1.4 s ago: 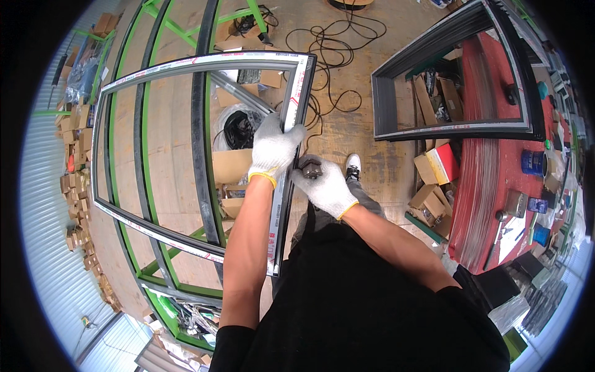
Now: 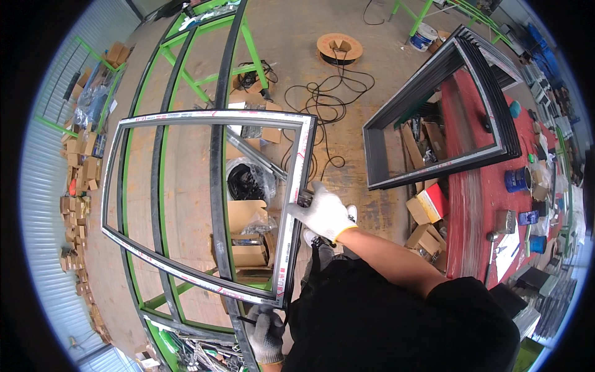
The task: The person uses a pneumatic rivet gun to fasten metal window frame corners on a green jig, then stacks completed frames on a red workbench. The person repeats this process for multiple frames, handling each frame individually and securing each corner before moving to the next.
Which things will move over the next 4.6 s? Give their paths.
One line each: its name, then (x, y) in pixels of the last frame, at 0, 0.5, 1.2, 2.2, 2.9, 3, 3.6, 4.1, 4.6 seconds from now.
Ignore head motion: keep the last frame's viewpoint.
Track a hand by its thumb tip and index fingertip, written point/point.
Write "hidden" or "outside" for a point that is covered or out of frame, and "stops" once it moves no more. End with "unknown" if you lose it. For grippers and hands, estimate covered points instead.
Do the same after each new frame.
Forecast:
gray metal window frame: (205, 205) (227, 168) (368, 125) (421, 229) (430, 251) (431, 247) (432, 231) (437, 237) (438, 242)
yellow-handled pliers: (307, 199) (345, 142) hidden (486, 239) (473, 261) (476, 257) (483, 245) (488, 235) (490, 246)
long black rubber seal strip: (253, 321) (268, 292) (266, 212) (339, 232) (290, 250) (293, 252) (296, 236) (313, 225) (348, 173)
left hand: (265, 313)/(268, 308) (245, 271)/(243, 264) (276, 210)/(279, 210) (337, 226)/(339, 231) (296, 252)/(295, 253) (300, 253)/(298, 253) (303, 238)/(300, 237) (318, 185)/(311, 185) (349, 169)/(343, 175)
right hand: (292, 206)/(317, 189) (322, 127)/(331, 125) (508, 209)/(522, 195) (452, 230)/(462, 222) (454, 252)/(459, 246) (457, 249)/(459, 245) (463, 225)/(463, 223) (471, 229)/(479, 226) (480, 248)/(482, 248)

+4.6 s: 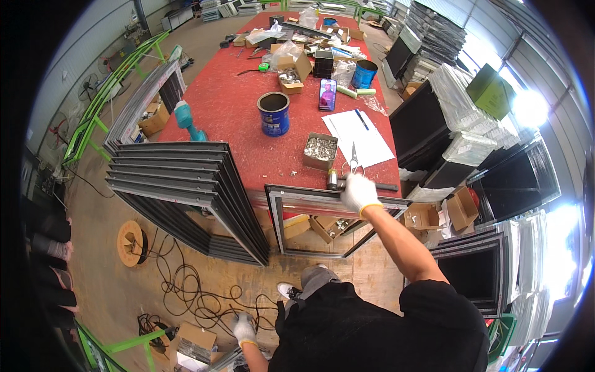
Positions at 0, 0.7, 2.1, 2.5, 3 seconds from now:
yellow-handled pliers: (347, 173) (367, 169) stops
long black rubber seal strip: (244, 314) (262, 329) (255, 248) (237, 289) (249, 296)
left hand: (241, 313)/(246, 316) (267, 324)/(266, 327) (260, 245)/(254, 242) (239, 286)/(240, 290) (251, 294)/(252, 299)
right hand: (345, 190)/(347, 183) (367, 115)/(364, 102) (456, 80)/(440, 45) (394, 68)/(381, 53) (379, 72)/(364, 59)

